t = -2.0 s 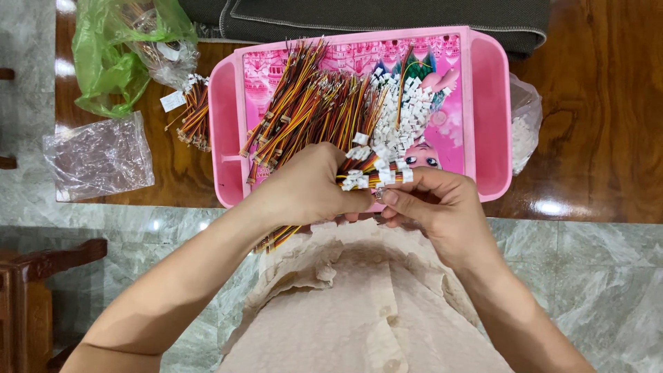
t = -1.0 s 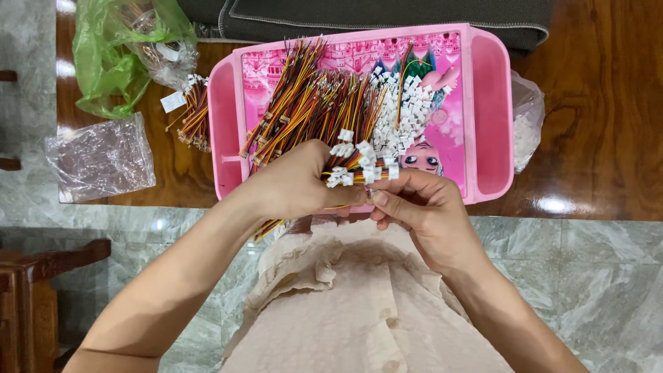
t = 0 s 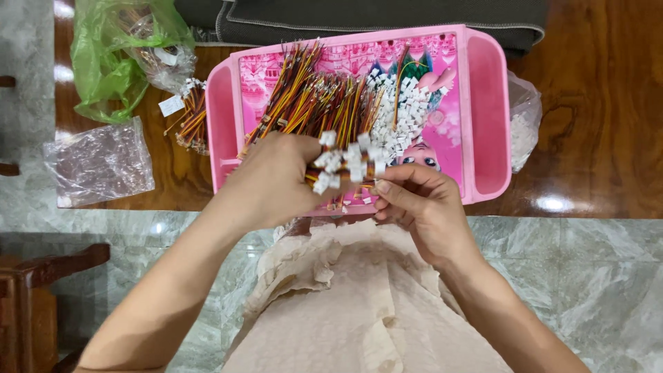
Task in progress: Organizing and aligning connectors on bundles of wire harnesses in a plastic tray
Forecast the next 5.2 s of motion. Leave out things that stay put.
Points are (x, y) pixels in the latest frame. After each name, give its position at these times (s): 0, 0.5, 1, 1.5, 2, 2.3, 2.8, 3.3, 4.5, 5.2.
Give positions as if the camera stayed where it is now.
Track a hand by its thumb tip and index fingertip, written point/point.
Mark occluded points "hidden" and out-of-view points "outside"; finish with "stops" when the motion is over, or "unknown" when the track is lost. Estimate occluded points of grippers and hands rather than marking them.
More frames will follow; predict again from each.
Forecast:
bundle of wire harnesses with white connectors: (329, 171) (339, 175) (343, 170) (345, 165) (335, 161) (340, 159) (262, 132) (147, 123) (173, 72) (131, 82)
left hand: (334, 196)/(321, 187) (357, 198)/(327, 190) (360, 197)/(343, 193) (365, 198)/(337, 190) (358, 189)/(336, 189) (357, 194)/(333, 189) (306, 154)/(294, 148) (166, 103)/(154, 105) (177, 65)/(165, 46) (271, 139)/(272, 142)
right hand: (381, 185)/(379, 176) (378, 185)/(377, 180) (374, 184)/(372, 178) (374, 182)/(371, 178) (370, 180)/(369, 177) (364, 182)/(364, 179) (408, 106)/(415, 80) (422, 119)/(429, 98) (433, 137)/(439, 131) (394, 107)/(407, 119)

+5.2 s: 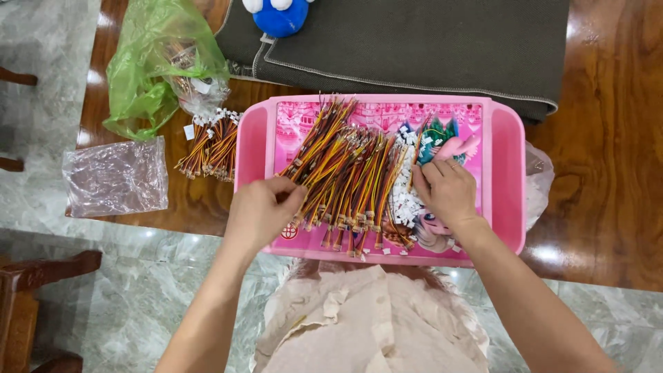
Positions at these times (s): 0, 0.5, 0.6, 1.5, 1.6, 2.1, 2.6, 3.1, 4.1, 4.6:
handful of small white connectors: hidden (445, 182) (443, 184) (406, 255) (407, 232) (426, 237) (424, 244) (422, 249) (429, 240) (431, 244)
single orange and red wire harness: hidden (302, 183) (316, 150) (362, 158) (373, 179) (353, 224) (361, 237) (346, 247) (339, 253) (336, 256)
left hand: (303, 195)/(302, 196) (294, 204)/(297, 203) (314, 205)/(316, 202) (365, 207)/(366, 209) (372, 211)/(374, 206) (372, 186)/(378, 187) (382, 217)/(391, 220) (373, 233)/(381, 236) (370, 251)/(378, 255) (370, 256)/(378, 260)
right hand: (415, 169)/(427, 180) (450, 145)/(444, 173) (446, 150)/(443, 170) (381, 216)/(376, 236) (375, 219)/(366, 230) (385, 231)/(376, 223) (410, 193)/(385, 195) (400, 214)/(385, 206) (392, 235)/(383, 223) (395, 245)/(390, 231)

